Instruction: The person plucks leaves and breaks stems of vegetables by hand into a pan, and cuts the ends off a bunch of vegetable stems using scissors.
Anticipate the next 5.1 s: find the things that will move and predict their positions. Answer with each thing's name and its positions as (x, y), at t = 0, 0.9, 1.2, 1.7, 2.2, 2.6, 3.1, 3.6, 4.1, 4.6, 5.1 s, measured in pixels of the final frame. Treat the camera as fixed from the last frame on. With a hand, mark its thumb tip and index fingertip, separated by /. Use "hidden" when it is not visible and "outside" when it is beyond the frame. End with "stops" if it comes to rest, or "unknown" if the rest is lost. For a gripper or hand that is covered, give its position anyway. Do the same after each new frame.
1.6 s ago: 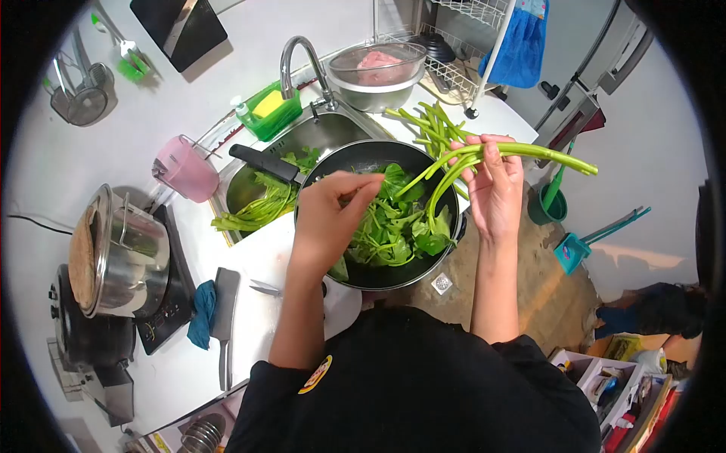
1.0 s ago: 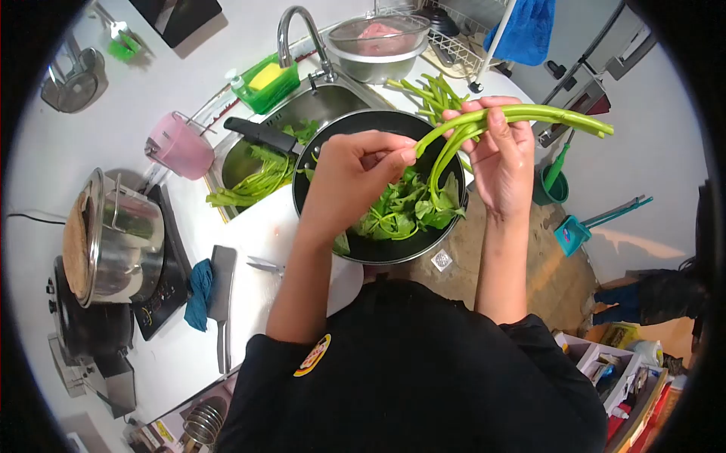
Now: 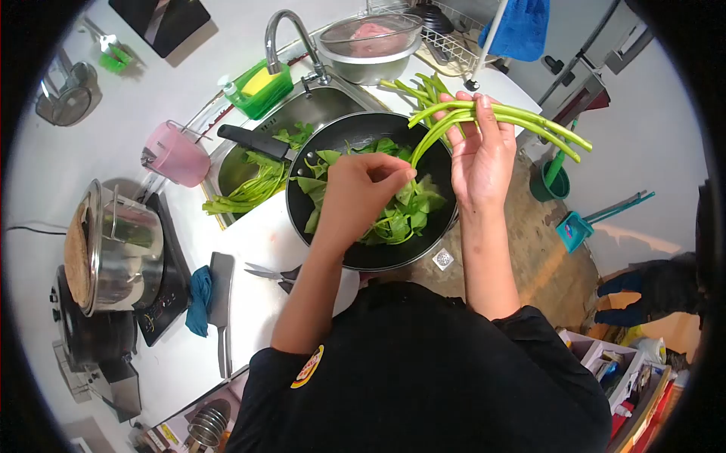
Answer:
bunch of water spinach stalks: (485, 112) (478, 114) (473, 145) (491, 127) (496, 127) (485, 134) (472, 119) (461, 121) (495, 121) (490, 124) (500, 132)
left hand: (410, 176)/(404, 171) (381, 157)/(387, 166) (345, 142)/(350, 148) (387, 173)/(390, 164) (420, 182)/(423, 169) (389, 157)/(396, 156) (390, 154)/(392, 133) (401, 135)/(399, 131) (363, 161)/(365, 152) (398, 184)/(395, 180) (341, 150)/(346, 142)
right hand: (489, 101)/(479, 97) (463, 106)/(456, 106) (463, 131)/(459, 123) (506, 119)/(487, 108) (512, 122)/(504, 110) (495, 123)/(490, 110) (494, 115)/(464, 101) (437, 128)/(439, 116) (503, 107)/(501, 105) (491, 108)/(495, 110) (510, 119)/(510, 119)

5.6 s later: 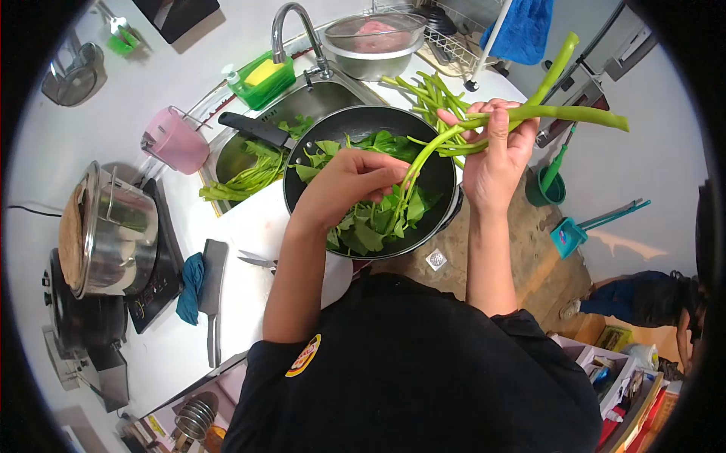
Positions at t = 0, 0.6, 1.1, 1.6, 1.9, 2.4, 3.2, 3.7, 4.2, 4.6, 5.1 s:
bunch of water spinach stalks: (490, 120) (488, 128) (483, 119) (476, 131) (469, 129) (478, 129) (458, 128) (446, 93) (467, 105) (490, 53) (445, 101)
left hand: (399, 172)/(409, 174) (359, 136)/(369, 138) (389, 165)/(405, 174) (345, 125)/(357, 121) (407, 152)/(411, 148) (386, 129)/(392, 128) (422, 153)/(428, 147) (403, 156)/(405, 139) (371, 130)/(376, 124) (323, 172)/(316, 155) (200, 184)/(197, 179)
right hand: (502, 109)/(503, 105) (491, 121)/(489, 116) (490, 112)/(484, 107) (494, 111)/(478, 129) (496, 105)/(471, 119) (508, 113)/(479, 124) (470, 102)/(448, 116) (464, 68)/(436, 90) (484, 102)/(449, 119) (478, 58)/(481, 66) (442, 103)/(458, 94)

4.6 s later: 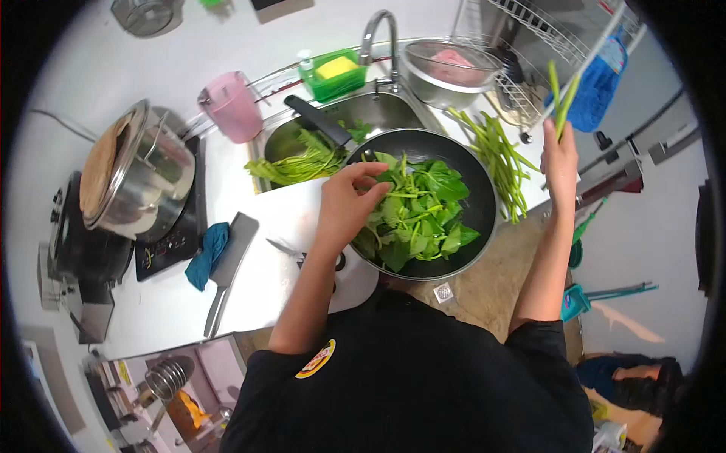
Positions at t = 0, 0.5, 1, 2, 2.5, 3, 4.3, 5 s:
bunch of water spinach stalks: (559, 119) (502, 147) hidden hidden hidden hidden hidden hidden
water spinach stalk: hidden hidden (282, 141) (512, 151) (574, 202) (542, 188) (559, 181) (573, 195)
left hand: (384, 184)/(381, 166) (253, 157)/(251, 151) (260, 130)/(256, 131) (443, 201)/(446, 197) (486, 201)/(485, 199) (491, 190)/(490, 189) (482, 206)/(481, 204) (430, 140)/(434, 135)
right hand: (548, 121)/(547, 128) (499, 149)/(515, 144) (536, 149)/(536, 144) (518, 136)/(497, 152) (571, 191)/(547, 193) (537, 181)/(519, 193) (549, 171)/(533, 175) (569, 182)/(563, 181)

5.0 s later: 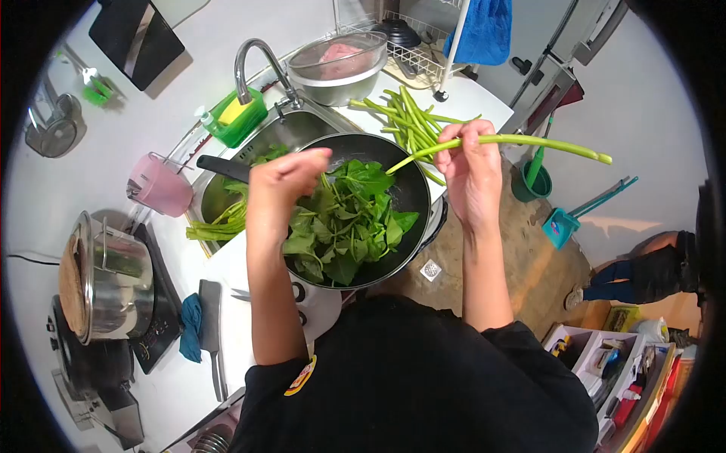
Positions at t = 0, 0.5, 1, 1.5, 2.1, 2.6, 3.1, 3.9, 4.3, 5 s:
water spinach stalk: (485, 139) (462, 134) (422, 148) (341, 179) (339, 174) (417, 124) (430, 123) hidden hidden hidden
thick branching water spinach stalk: hidden hidden hidden hidden hidden hidden hidden (201, 205) (89, 224) (384, 119)
left hand: (310, 156)/(316, 147) (393, 194)/(393, 186) (400, 229)/(401, 228) (384, 258)/(386, 255) (372, 236)/(369, 232) (329, 216)/(330, 202) (177, 253)/(173, 244) (162, 207)/(161, 215) (63, 298)/(53, 286) (322, 241)/(324, 204)
right hand: (474, 128)/(468, 131) (442, 132)/(433, 126) (413, 166)/(399, 188) (367, 211)/(373, 226) (378, 224)/(383, 225) (421, 155)/(431, 171) (443, 129)/(453, 131) (457, 124)/(461, 124) (358, 135)/(360, 130) (366, 94)/(363, 124)

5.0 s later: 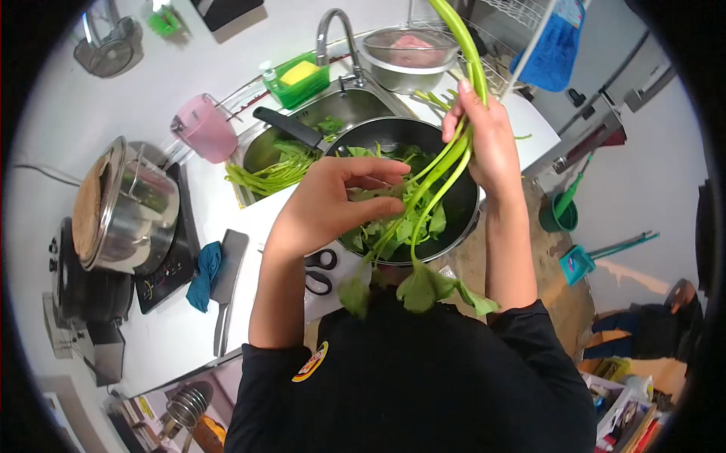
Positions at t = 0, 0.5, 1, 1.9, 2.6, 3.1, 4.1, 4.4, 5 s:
thick branching water spinach stalk: (474, 108) (500, 137) (502, 135) (484, 144) (492, 142) (483, 137) (463, 137) (505, 126) (559, 162)
left hand: (396, 201)/(402, 168) (406, 200)/(421, 182) (449, 188)/(452, 178) (413, 158)/(423, 161) (426, 187)/(435, 188) (407, 169)/(416, 169) (444, 142)/(454, 143) (414, 136)/(422, 136) (384, 157)/(398, 148)
right hand: (464, 81)/(453, 107) (493, 116)/(485, 135) (493, 117)/(482, 132) (474, 122)/(473, 120) (477, 129)/(478, 125) (471, 129)/(468, 127) (454, 129)/(438, 121) (504, 115)/(484, 103) (588, 144)/(577, 136)

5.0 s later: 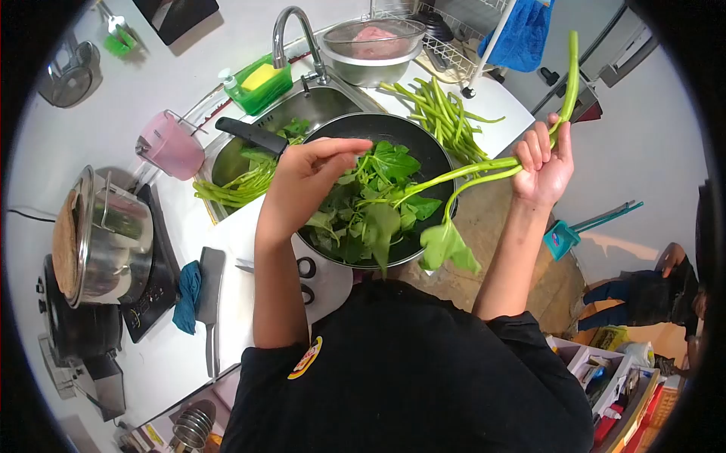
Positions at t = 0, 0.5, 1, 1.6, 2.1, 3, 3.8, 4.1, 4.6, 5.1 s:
thick branching water spinach stalk: (539, 147) (542, 157) (530, 157) (527, 151) (523, 145) (519, 139) (508, 122) (521, 159) (521, 155) (585, 209)
left hand: (350, 161)/(364, 149) (394, 202)/(388, 193) (369, 168)/(374, 168) (411, 198)/(412, 193) (408, 195)/(415, 202) (394, 164)/(394, 162) (441, 167)/(444, 151) (443, 165)/(449, 158) (442, 188)/(445, 173) (227, 150)/(240, 144)
right hand: (569, 127)/(557, 120) (588, 140)/(572, 131) (566, 139)/(546, 130) (567, 129)/(548, 124) (567, 122)/(550, 118) (551, 128)/(524, 115) (522, 109)/(507, 106) (548, 147)/(541, 143) (560, 130)/(552, 121) (654, 209)/(629, 221)

